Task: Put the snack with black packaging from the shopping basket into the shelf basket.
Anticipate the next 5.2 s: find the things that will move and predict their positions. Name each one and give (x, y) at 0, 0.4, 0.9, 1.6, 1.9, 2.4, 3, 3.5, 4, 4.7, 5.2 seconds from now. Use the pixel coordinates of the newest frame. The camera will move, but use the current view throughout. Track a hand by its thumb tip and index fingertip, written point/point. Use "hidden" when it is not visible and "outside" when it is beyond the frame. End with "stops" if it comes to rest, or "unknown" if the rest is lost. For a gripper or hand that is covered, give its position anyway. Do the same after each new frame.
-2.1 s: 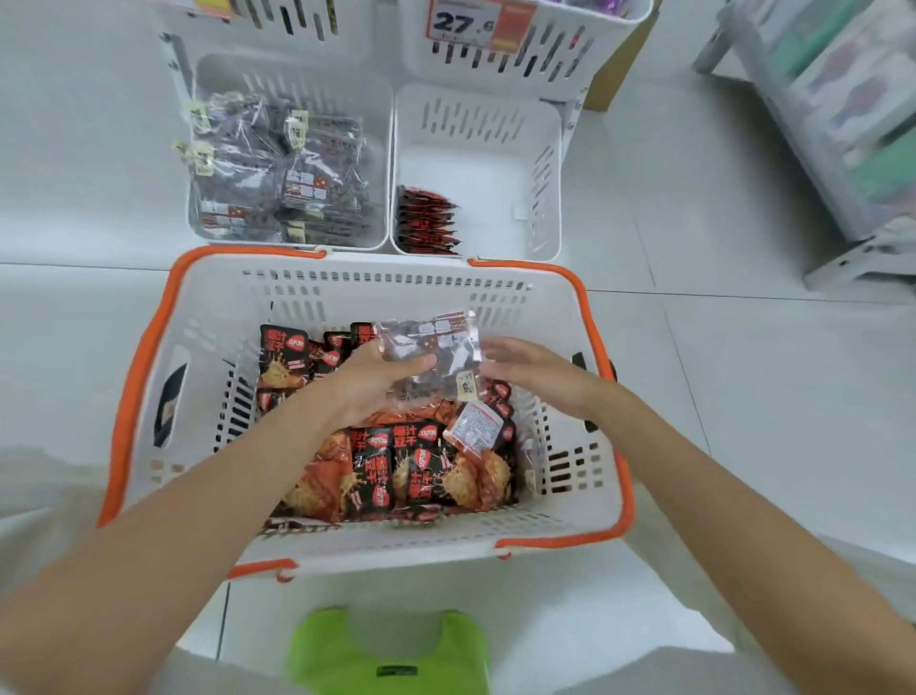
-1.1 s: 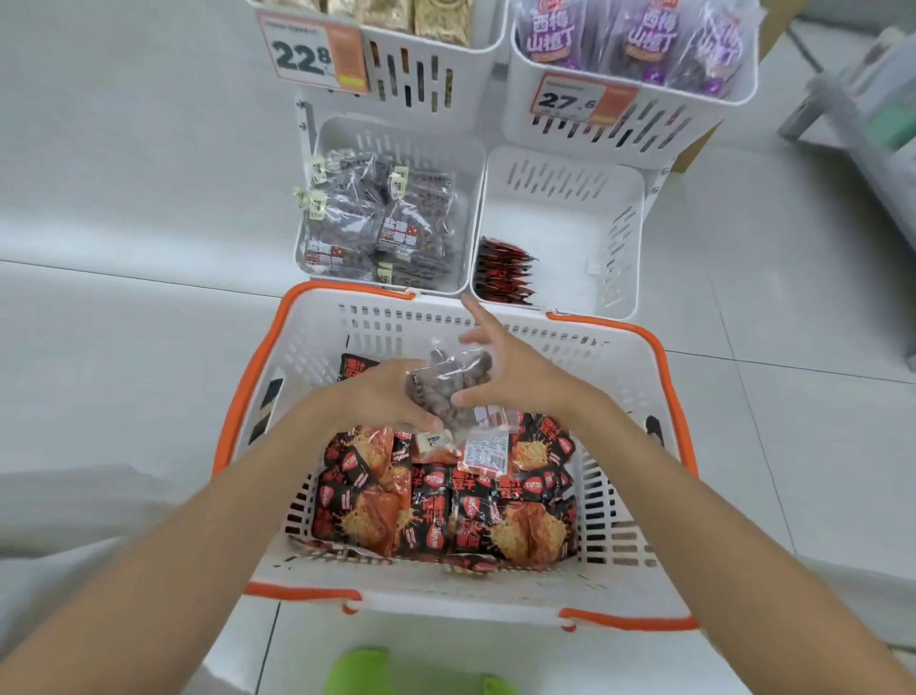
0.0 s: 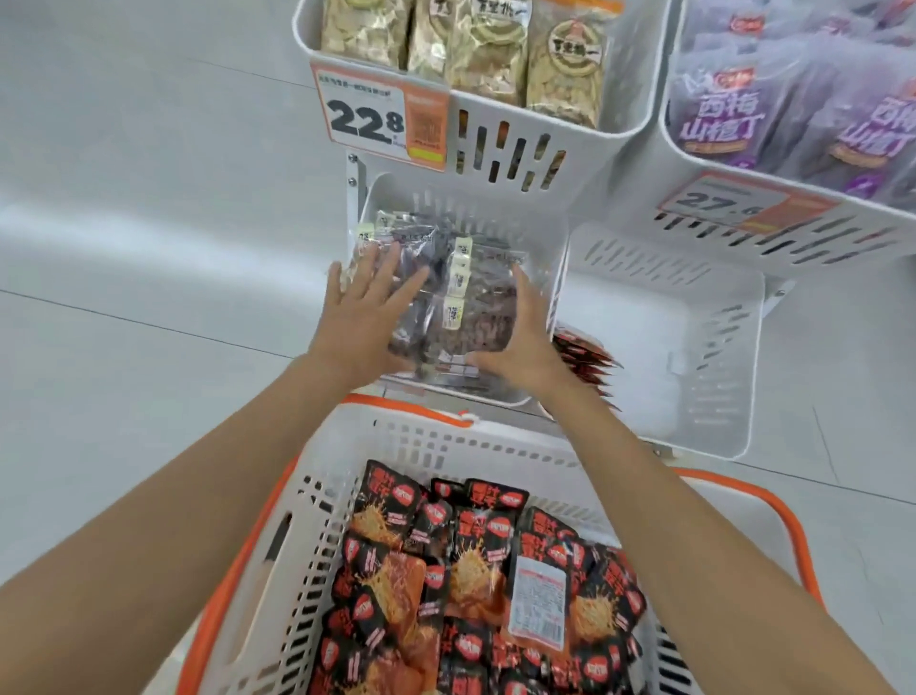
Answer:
clear bags of brown snacks: (472, 315) (471, 320) (475, 338) stops
bunch of black snack packets: hidden hidden hidden (552, 637) (543, 653) (522, 616) (499, 578) (385, 583) (480, 602) (549, 585) (619, 459)
left hand: (418, 366)/(420, 266) (410, 368)/(409, 264) (406, 312)/(400, 258) (482, 599)/(478, 589) (470, 617)/(471, 602) (528, 671)/(502, 583) (469, 570)/(426, 538) (407, 578)/(362, 530) (512, 612)/(463, 551) (569, 611)/(541, 580) (606, 527)/(599, 470)
right hand: (462, 351)/(514, 267) (456, 354)/(499, 266) (496, 384)/(521, 308) (529, 683)/(538, 561) (562, 615)/(549, 578) (530, 604)/(523, 590) (540, 562)/(556, 541) (523, 688)/(524, 646) (543, 613)/(554, 543) (540, 545)/(549, 513) (619, 510)/(607, 433)

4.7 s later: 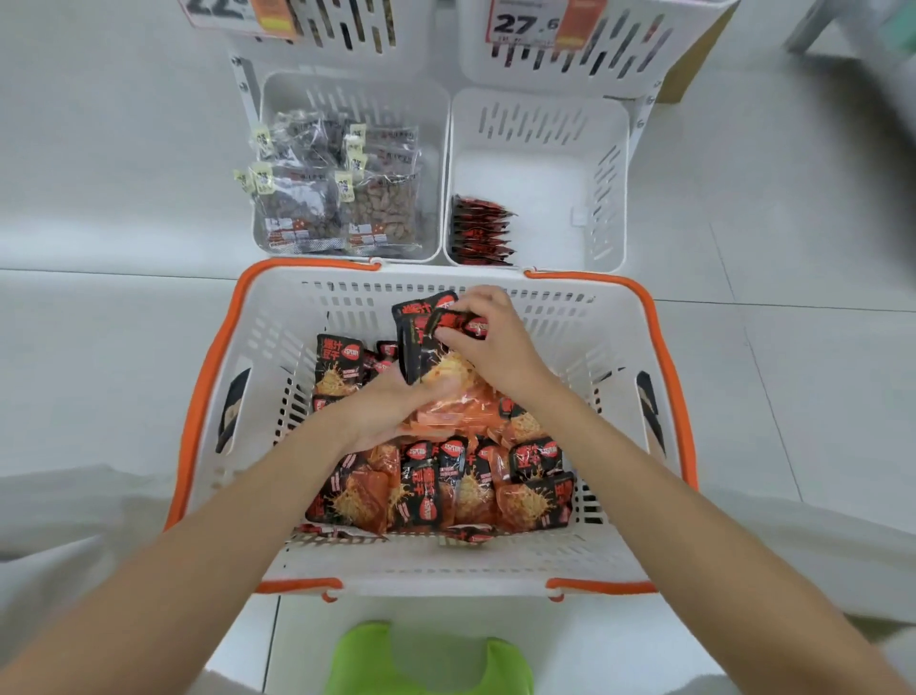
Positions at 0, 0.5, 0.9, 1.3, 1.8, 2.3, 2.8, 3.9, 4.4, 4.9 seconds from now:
bunch of black snack packets: (447, 361) (478, 253) (548, 146) (490, 182) (481, 185) (479, 193) (482, 182) stops
bunch of black snack packets: hidden hidden hidden hidden hidden hidden hidden (456, 374) (442, 404) (463, 390)
left hand: (462, 374)/(448, 368) (480, 309)/(477, 276) (497, 204)/(467, 127) (479, 245)/(444, 158) (475, 244)/(443, 165) (475, 247)/(445, 167) (462, 257)/(456, 207) (464, 371)/(471, 364) (465, 404)/(433, 387) (456, 370)/(450, 364)
right hand: (436, 335)/(441, 314) (475, 281)/(468, 236) (536, 170)/(555, 137) (493, 206)/(489, 168) (483, 208)/(486, 159) (475, 216)/(466, 180) (507, 291)/(503, 266) (474, 363)/(488, 341) (478, 419)/(497, 355) (485, 375)/(487, 369)

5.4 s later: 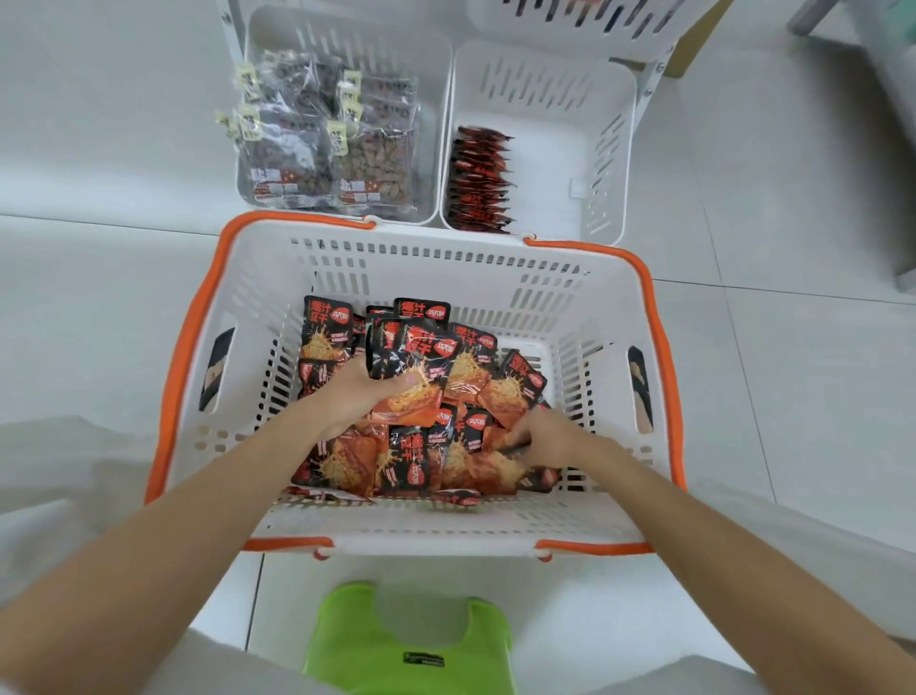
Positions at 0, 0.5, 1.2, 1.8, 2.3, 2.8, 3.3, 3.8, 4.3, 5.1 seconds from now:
bunch of black snack packets: (411, 373) (448, 332) (546, 158) (534, 223) stops
bunch of black snack packets: hidden hidden hidden hidden hidden (423, 352) (428, 356) (385, 354) (387, 365) (456, 324)
left hand: (430, 374)/(400, 358) (450, 345)/(414, 314) (537, 207)/(539, 136) (488, 245)/(495, 171) (496, 229)/(495, 169) (442, 314)/(444, 293) (434, 372)/(430, 372) (391, 317)/(353, 333) (400, 376)/(396, 351) (477, 327)/(461, 317)
right hand: (520, 469)/(510, 452) (456, 304)/(516, 225) (551, 184)/(558, 149) (534, 229)/(529, 217) (522, 234)/(526, 197) (496, 402)/(528, 346) (473, 372)/(469, 344) (500, 329)/(511, 301) (471, 446)/(498, 411) (483, 319)/(469, 276)

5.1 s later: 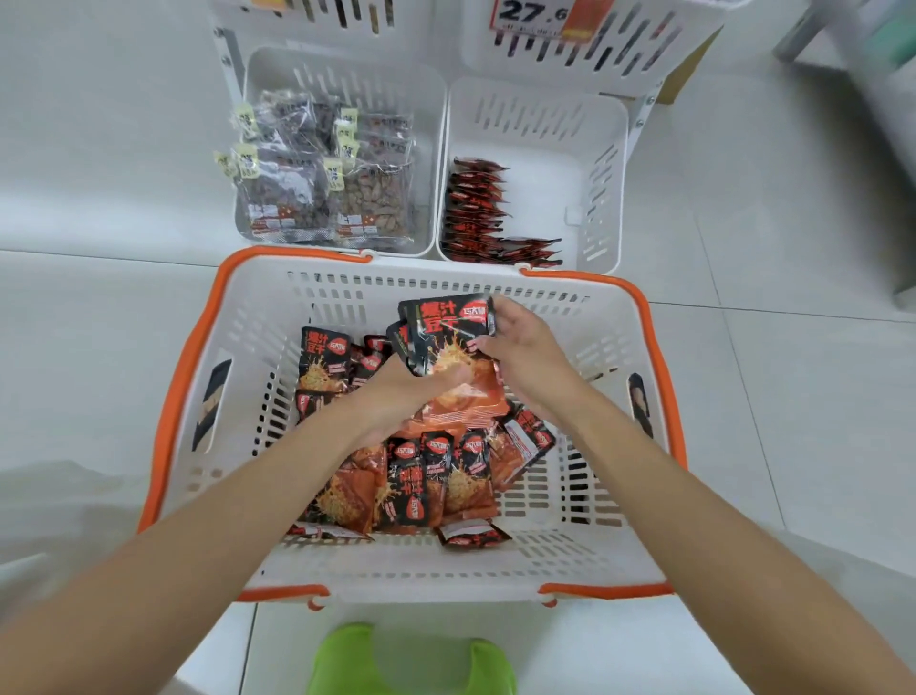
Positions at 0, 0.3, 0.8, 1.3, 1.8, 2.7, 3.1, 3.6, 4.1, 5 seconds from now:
bunch of black snack packets: (452, 358) (457, 339) (573, 157) (530, 232) stops
bunch of black snack packets: hidden hidden hidden hidden hidden (375, 385) (342, 384) (436, 366) (440, 354) (538, 146)
left hand: (474, 362)/(458, 348) (470, 364)/(459, 336) (555, 204)/(550, 139) (498, 248)/(485, 183) (498, 235)/(493, 189) (376, 383)/(373, 371) (350, 378)/(353, 367) (452, 390)/(420, 346) (444, 379)/(440, 360) (496, 227)/(459, 140)
right hand: (480, 352)/(466, 309) (470, 323)/(502, 217) (577, 186)/(579, 151) (526, 231)/(518, 219) (520, 223)/(530, 183) (419, 426)/(441, 362) (449, 443)/(453, 427) (461, 331)/(460, 302) (446, 317)/(452, 301) (549, 168)/(554, 141)

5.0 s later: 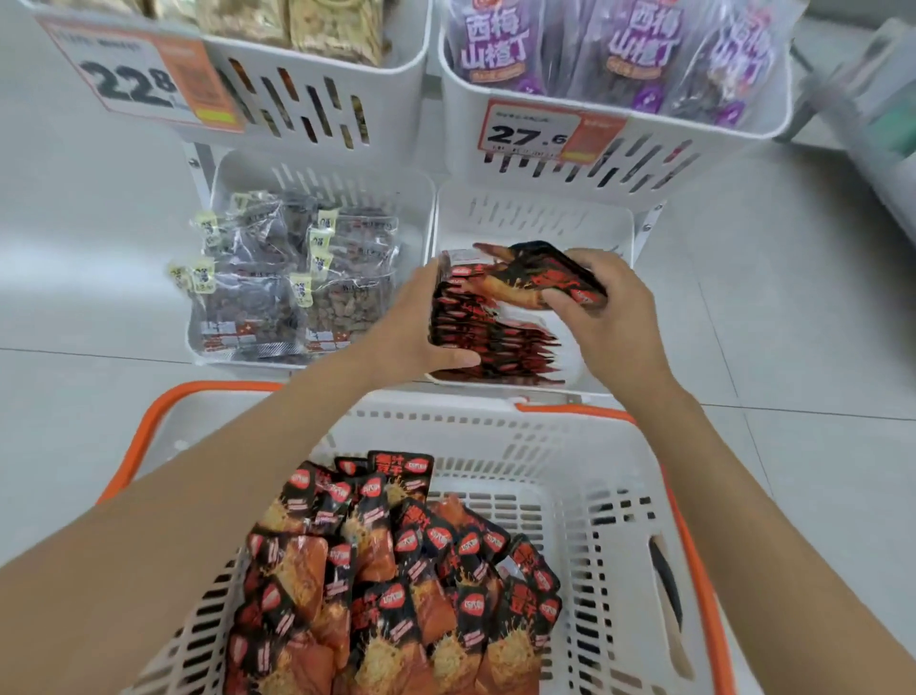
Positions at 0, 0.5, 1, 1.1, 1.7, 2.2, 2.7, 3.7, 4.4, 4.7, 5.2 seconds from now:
bunch of black snack packets: (535, 277) (479, 260) (475, 257) (473, 255) (480, 251) stops
bunch of black snack packets: hidden hidden hidden hidden hidden (462, 577) (416, 509) (433, 467) (549, 302) (521, 303) (526, 306)
left hand: (486, 356)/(445, 253) (465, 368)/(419, 275) (463, 370)/(419, 276) (465, 370)/(420, 275) (415, 433)/(424, 391) (368, 550)/(372, 515) (441, 552)/(436, 517) (447, 526)/(444, 469) (495, 354)/(465, 253) (493, 353)/(457, 248) (496, 353)/(452, 246)
right hand: (548, 294)/(554, 264) (472, 273)/(479, 244) (460, 275)/(480, 238) (458, 278)/(477, 243) (472, 528)/(482, 481) (487, 561)/(500, 552) (445, 478)/(437, 449) (432, 471)/(482, 351) (551, 314)/(545, 294) (503, 321)/(516, 293) (510, 244)/(510, 238)

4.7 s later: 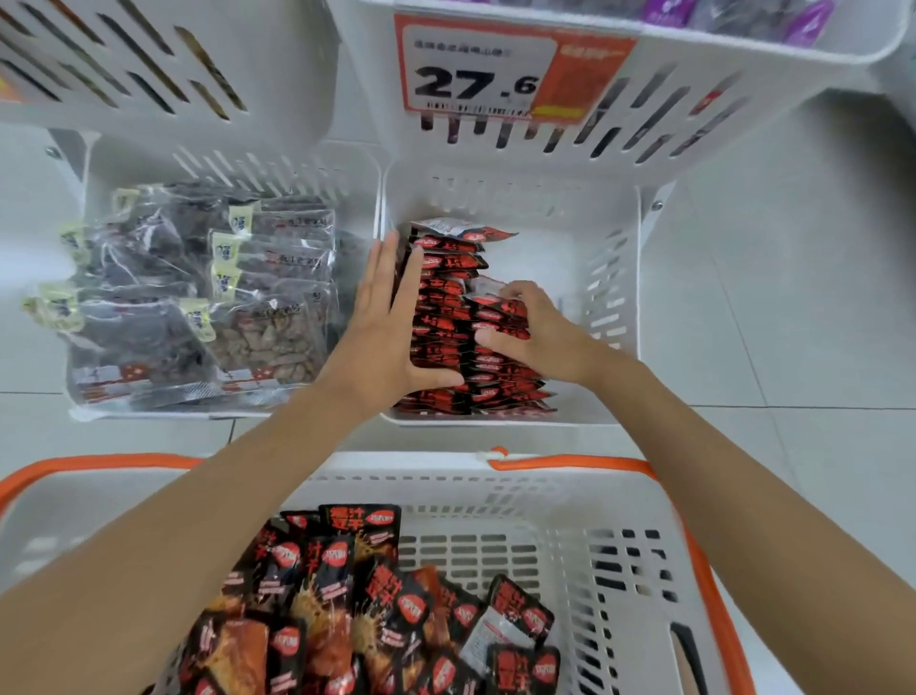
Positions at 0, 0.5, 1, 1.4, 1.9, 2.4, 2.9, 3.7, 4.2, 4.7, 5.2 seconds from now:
bunch of black snack packets: hidden hidden hidden hidden outside outside outside (389, 570) (578, 276) (487, 277) (490, 309)
left hand: (465, 378)/(411, 245) (468, 378)/(404, 243) (458, 371)/(401, 261) (396, 550)/(379, 451) outside/(401, 589) outside/(316, 566) outside/(290, 645) (391, 608)/(405, 530) (461, 368)/(413, 242) (466, 377)/(414, 248) (411, 457)/(406, 399)
right hand: (476, 337)/(495, 294) (483, 235)/(484, 226) (467, 283)/(477, 237) (485, 646)/(501, 532) (421, 664)/(408, 668) (367, 631)/(360, 644) outside/(427, 610) (396, 581)/(463, 373) (592, 289)/(605, 253) (462, 303)/(480, 266) (421, 526)/(412, 520)

